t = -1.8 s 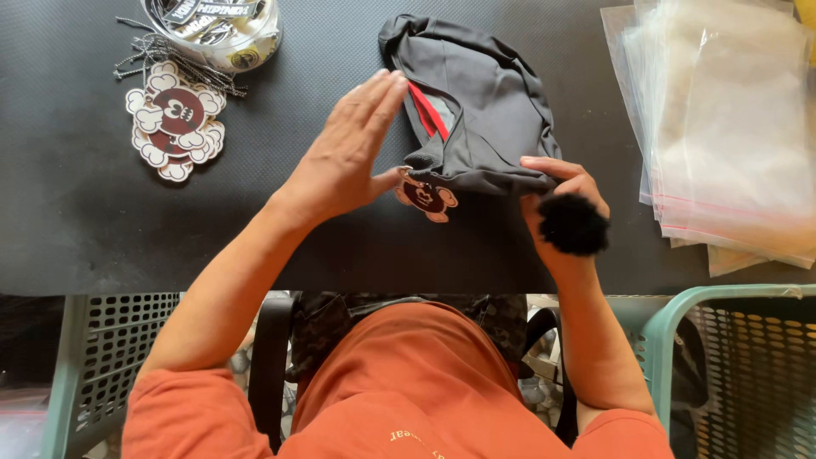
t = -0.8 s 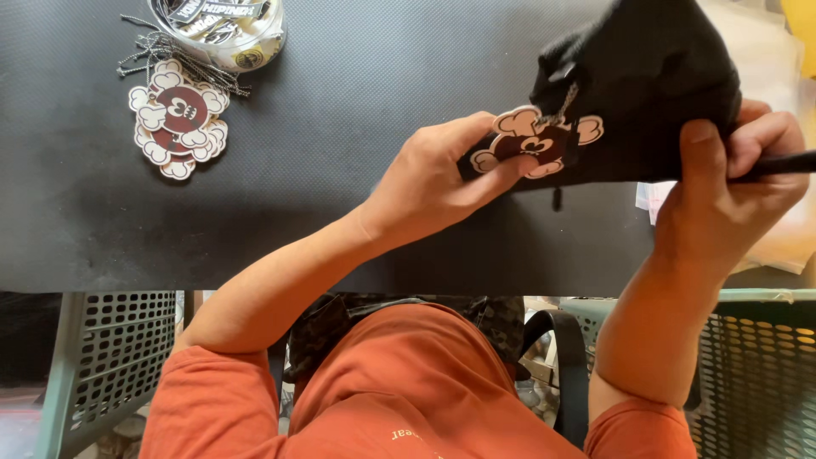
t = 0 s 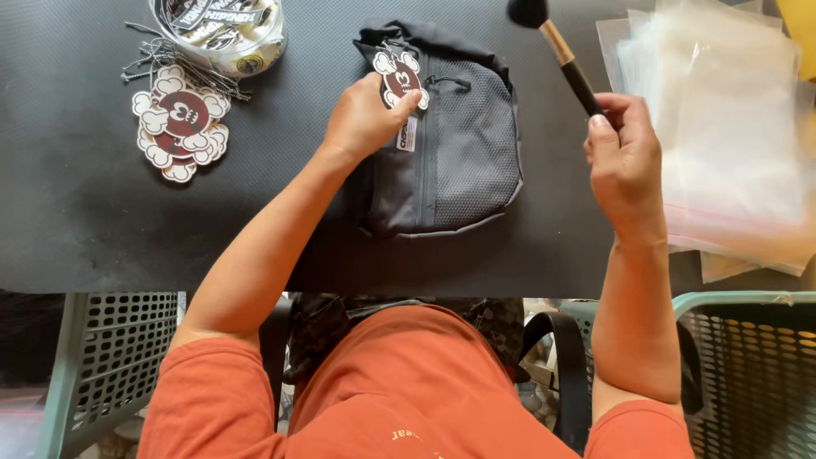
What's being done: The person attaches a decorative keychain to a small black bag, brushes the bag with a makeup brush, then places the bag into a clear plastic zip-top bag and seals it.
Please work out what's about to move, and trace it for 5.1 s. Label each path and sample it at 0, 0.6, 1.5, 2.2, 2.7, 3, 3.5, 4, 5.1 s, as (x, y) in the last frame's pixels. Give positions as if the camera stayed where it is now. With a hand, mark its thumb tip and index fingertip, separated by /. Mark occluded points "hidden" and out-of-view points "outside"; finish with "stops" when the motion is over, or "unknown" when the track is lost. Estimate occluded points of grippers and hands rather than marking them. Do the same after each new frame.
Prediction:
black makeup brush: (566, 61) (470, 64) (525, 91) (520, 187) (478, 215) (525, 191) (517, 167) (444, 57) (481, 178)
left hand: (417, 96)/(390, 102) (405, 110)/(391, 81) (403, 119)/(395, 93) (417, 204)/(402, 173) (407, 235)/(389, 201) (409, 241)/(389, 203) (406, 241)/(388, 205) (407, 240)/(389, 205) (404, 241)/(380, 185)
right hand: (599, 121)/(595, 108) (501, 93)/(500, 75) (557, 112)/(553, 116) (573, 166)/(564, 179) (552, 178)/(539, 190) (581, 177)/(575, 187) (582, 152)/(572, 155) (486, 68)/(479, 60) (530, 143)/(517, 160)

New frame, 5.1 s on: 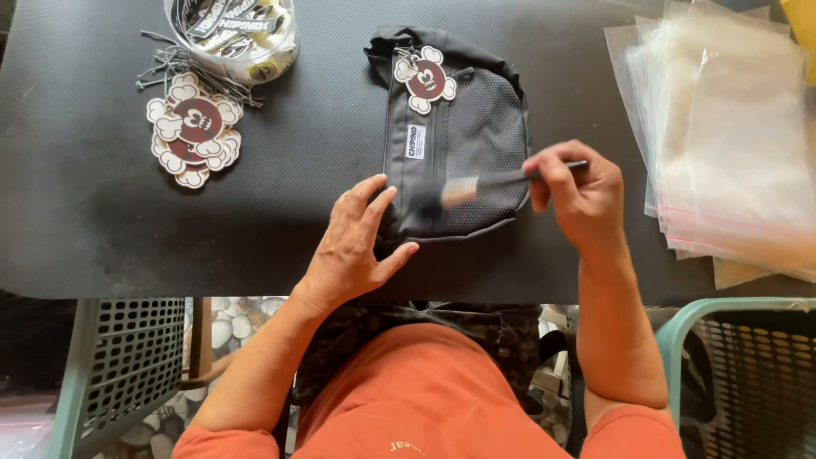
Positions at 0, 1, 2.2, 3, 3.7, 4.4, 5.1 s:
small black fabric bag: (453, 135) (454, 137) (457, 136) (459, 134) (464, 137) (460, 137) (479, 146)
black makeup brush: (495, 182) (542, 77) (564, 175) (523, 183) (556, 36) (576, 69) (685, 148)
right hand: (545, 147)/(532, 164) (567, 80)/(562, 87) (587, 193)/(576, 197) (546, 185)/(541, 199) (514, 52)/(519, 32) (543, 91)/(542, 84) (604, 192)/(611, 179)

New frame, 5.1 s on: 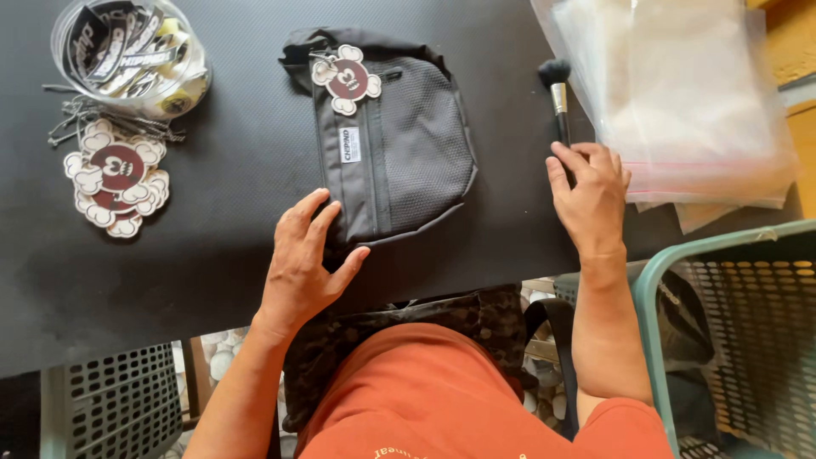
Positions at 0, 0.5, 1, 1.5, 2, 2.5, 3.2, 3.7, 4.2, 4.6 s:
clear plastic zip bag: hidden (695, 89) (697, 89) (685, 92) (671, 87) (590, 66) (438, 118) (408, 134) (394, 71) (377, 46)
left hand: (364, 247)/(336, 204) (364, 247)/(337, 208) (364, 247)/(337, 208) (364, 249)/(337, 208) (341, 262)/(318, 214) (283, 253)/(274, 230) (358, 66)/(369, 62) (353, 57)/(362, 55) (341, 73)/(282, 20) (374, 105)/(369, 99)
right hand: (553, 157)/(558, 142) (641, 157)/(658, 148) (679, 144)/(671, 139) (652, 152)/(653, 141) (605, 131)/(604, 127) (520, 119)/(518, 116) (392, 228)/(395, 215) (471, 158)/(498, 123) (473, 120)/(475, 97) (463, 63)/(461, 41)

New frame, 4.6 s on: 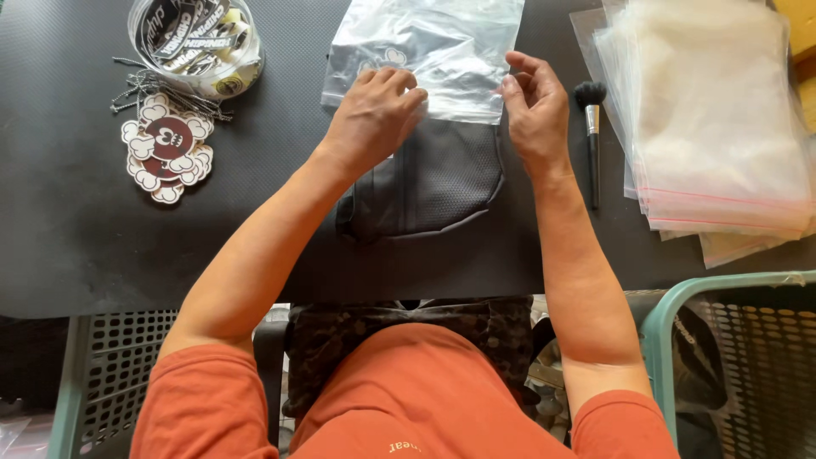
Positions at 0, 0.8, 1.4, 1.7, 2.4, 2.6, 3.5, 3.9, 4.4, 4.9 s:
small black fabric bag: (423, 147) (425, 147) (513, 235) (510, 235) (504, 231) (500, 234) (496, 236) (483, 229) (483, 218) (465, 214)
skull and crossbones tag: (386, 64) (402, 89) (499, 173) (496, 174) (482, 181) (473, 188) (465, 191) (449, 169) (443, 148) (426, 151)
clear plastic zip bag: (427, 54) (390, 22) (408, 45) (408, 46) (424, 57) (424, 59) (430, 64) (435, 66) (429, 70) (430, 75)
left hand: (417, 108)/(414, 102) (366, 32)/(359, 42) (416, 101)/(398, 105) (403, 101)/(401, 105) (424, 117)/(419, 117) (421, 103)/(416, 107) (426, 114)/(417, 124) (433, 121)/(425, 129) (427, 124)/(422, 127) (420, 134)/(410, 138)
right hand: (508, 77)/(508, 57) (489, 134)/(507, 97) (584, 231)/(603, 197) (577, 233)/(598, 201) (570, 236)/(589, 199) (566, 239)/(583, 201) (562, 233)/(579, 198) (548, 211)/(561, 180) (543, 182)/(544, 161) (514, 176)/(532, 153)

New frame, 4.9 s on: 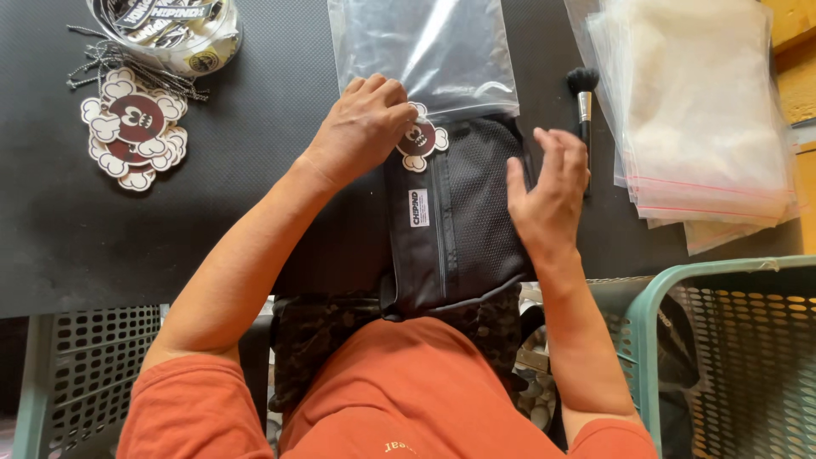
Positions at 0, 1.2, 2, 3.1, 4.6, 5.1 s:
small black fabric bag: (459, 204) (418, 150) (421, 161) (433, 124) (426, 115) (425, 87)
skull and crossbones tag: (418, 138) (368, 69) (393, 87) (402, 65) (391, 56) (392, 31)
clear plastic zip bag: (423, 57) (394, 46) (403, 71) (429, 88) (423, 86) (425, 80)
left hand: (413, 120)/(402, 124) (411, 105)/(405, 113) (441, 168)/(460, 128) (487, 172)/(481, 181) (354, 156)/(359, 154) (357, 155)/(361, 152)
right hand: (508, 166)/(528, 141) (409, 232)/(375, 223) (405, 266)/(379, 229) (425, 233)/(430, 217) (423, 232)/(415, 202) (405, 185)/(397, 171)

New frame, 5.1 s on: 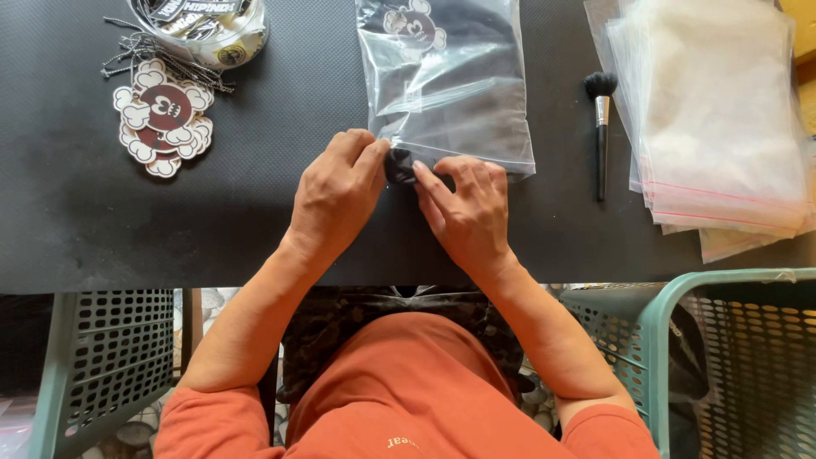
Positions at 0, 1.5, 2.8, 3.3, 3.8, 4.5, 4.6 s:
skull and crossbones tag: (416, 28) (434, 24) stops
clear plastic zip bag: (446, 77) (452, 90) (451, 100) (449, 101) (450, 102) (454, 92) (455, 95)
left hand: (376, 149)/(380, 146) (378, 167)/(382, 166) (371, 160)/(356, 134) (363, 190)/(362, 152) (444, 203)/(454, 185) (456, 169)/(453, 177) (457, 172)/(453, 180)
right hand: (421, 181)/(415, 166) (490, 197)/(502, 144) (531, 152)/(543, 135) (538, 197)/(543, 160) (537, 196)/(541, 167) (542, 179)/(538, 163) (546, 179)/(541, 163)

